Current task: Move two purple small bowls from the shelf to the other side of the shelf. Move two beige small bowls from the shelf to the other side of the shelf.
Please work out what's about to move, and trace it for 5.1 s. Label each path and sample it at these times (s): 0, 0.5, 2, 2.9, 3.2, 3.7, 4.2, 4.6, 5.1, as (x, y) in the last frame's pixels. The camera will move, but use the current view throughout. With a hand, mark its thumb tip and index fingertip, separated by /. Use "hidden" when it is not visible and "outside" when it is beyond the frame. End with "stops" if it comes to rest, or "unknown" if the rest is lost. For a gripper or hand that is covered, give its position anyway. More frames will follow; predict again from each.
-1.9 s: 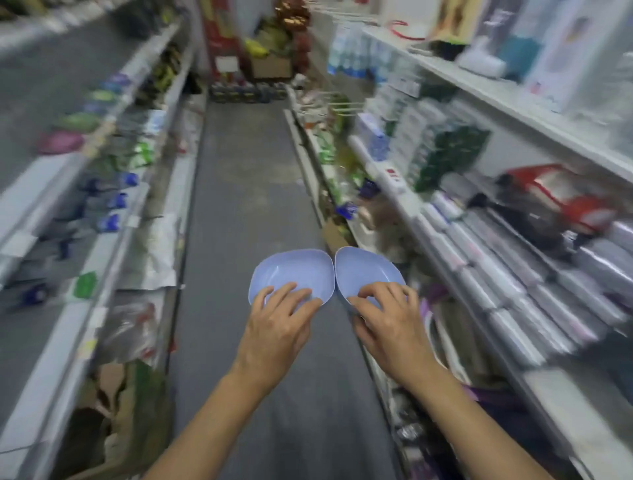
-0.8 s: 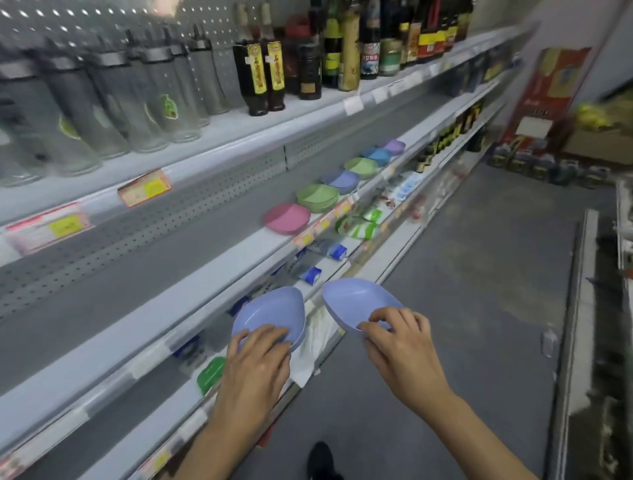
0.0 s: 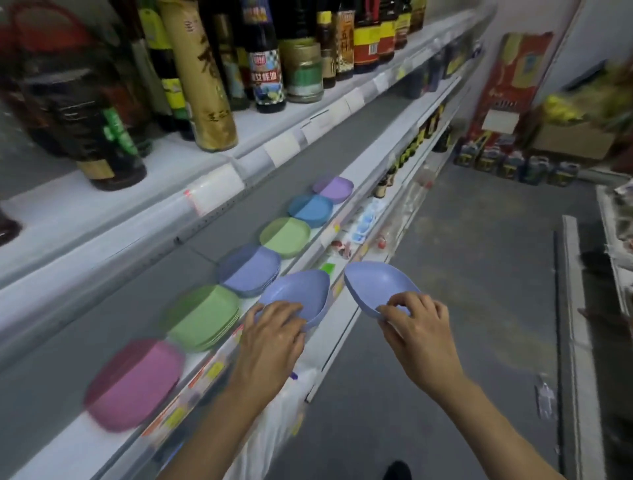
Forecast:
periwinkle small bowl: (296, 297) (320, 222) (230, 263) (248, 266) stops
periwinkle small bowl: (382, 289) (376, 202) (260, 255) hidden hidden hidden hidden hidden hidden
left hand: (299, 330)/(302, 331) (331, 243)/(334, 244) (251, 285)/(248, 277) (266, 279)/(252, 279) (188, 418)/(165, 430) unknown
right hand: (389, 318)/(385, 312) (388, 223)/(382, 217) (293, 249)/(290, 241) (285, 256)/(275, 252) (199, 375)/(179, 377) unknown

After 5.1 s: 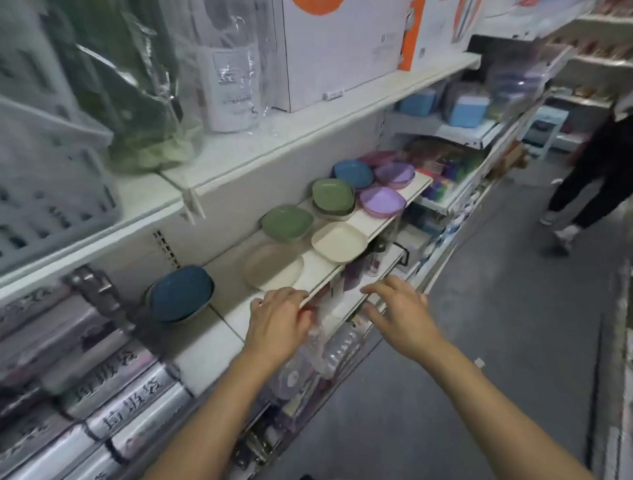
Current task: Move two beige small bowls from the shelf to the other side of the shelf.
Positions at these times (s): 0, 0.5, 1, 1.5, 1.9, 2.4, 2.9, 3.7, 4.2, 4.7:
beige small bowl: (273, 266) (273, 266) (255, 289) outside hidden hidden hidden hidden hidden hidden
beige small bowl: (339, 241) (339, 241) (317, 245) outside hidden hidden hidden hidden hidden hidden
left hand: (306, 312)/(309, 294) (282, 309)/(283, 301) (287, 302)/(285, 293) outside unknown
right hand: (365, 304)/(361, 292) (366, 274)/(352, 265) (339, 266)/(332, 262) outside unknown

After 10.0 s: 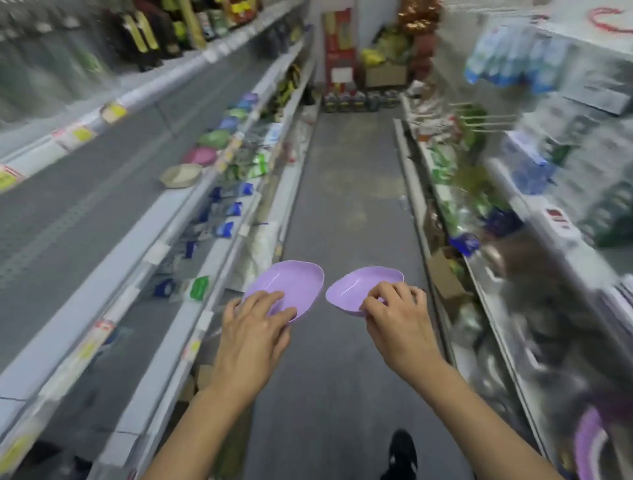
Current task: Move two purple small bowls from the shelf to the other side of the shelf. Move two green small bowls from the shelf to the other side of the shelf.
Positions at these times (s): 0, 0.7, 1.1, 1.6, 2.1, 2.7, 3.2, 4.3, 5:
purple small bowl: (284, 289) (235, 168) (258, 120) (260, 88) (242, 84) (251, 90) (254, 84) hidden hidden
purple small bowl: (365, 289) (274, 162) (290, 121) (288, 84) (259, 85) hidden hidden hidden hidden
left hand: (286, 326)/(292, 319) (242, 184)/(245, 187) (262, 133)/(264, 135) (263, 99)/(262, 101) (246, 93)/(246, 94) (259, 99)/(256, 100) (260, 94)/(254, 95) (269, 129)/(260, 137) (402, 272)/(406, 295)
right hand: (386, 318)/(376, 315) (282, 171)/(282, 169) (293, 128)/(293, 125) (294, 90)/(293, 87) (266, 90)/(263, 88) (263, 83)/(261, 87) (261, 89)/(258, 92) (260, 133)/(254, 137) (374, 279)/(377, 294)

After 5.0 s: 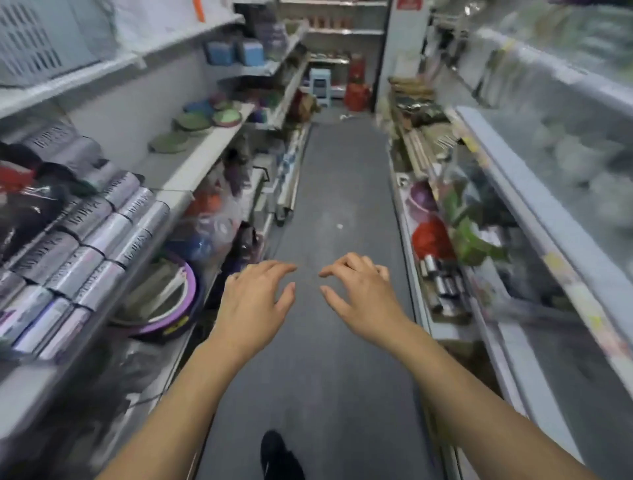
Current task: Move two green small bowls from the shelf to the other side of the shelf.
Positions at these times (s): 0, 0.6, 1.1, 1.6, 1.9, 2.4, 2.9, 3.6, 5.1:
green small bowl: (193, 121) (193, 121) (193, 121) (193, 121) (193, 121) (198, 115) (201, 112) (293, 188) hidden
green small bowl: (226, 117) (226, 117) (226, 117) (226, 117) (226, 117) (228, 117) (214, 108) (242, 193) hidden
left hand: (292, 285)/(295, 269) (255, 150)/(256, 150) (234, 131)/(230, 128) (220, 121)/(214, 120) (214, 127)/(210, 135) (212, 125)/(211, 123) (211, 121)/(207, 117) (294, 207)/(286, 206) unknown
right hand: (321, 286)/(319, 275) (279, 157)/(276, 153) (262, 124)/(258, 124) (243, 112)/(239, 113) (240, 125)/(235, 124) (251, 125)/(242, 117) (225, 112)/(224, 109) (251, 190)/(249, 191) unknown

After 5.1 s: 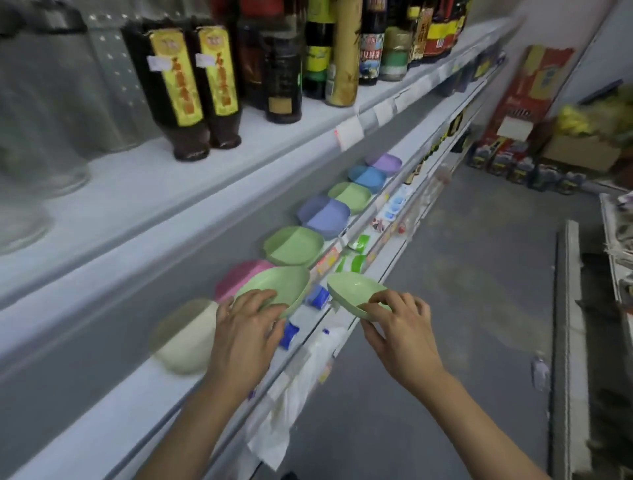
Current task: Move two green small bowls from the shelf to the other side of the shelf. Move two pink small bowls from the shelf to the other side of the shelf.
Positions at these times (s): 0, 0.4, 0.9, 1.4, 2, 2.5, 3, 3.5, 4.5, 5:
green small bowl: (274, 290) (300, 214) (342, 183) (355, 187) (372, 178) hidden hidden hidden hidden hidden
green small bowl: (360, 294) (366, 213) (356, 184) hidden hidden hidden hidden hidden hidden hidden
left hand: (278, 322)/(284, 317) (298, 242)/(301, 237) (344, 208)/(341, 212) (352, 222)/(350, 214) (421, 201)/(423, 198) outside unknown
right hand: (367, 322)/(363, 310) (371, 237)/(367, 229) (360, 209)/(353, 201) (399, 193)/(393, 194) (447, 198)/(445, 195) outside unknown

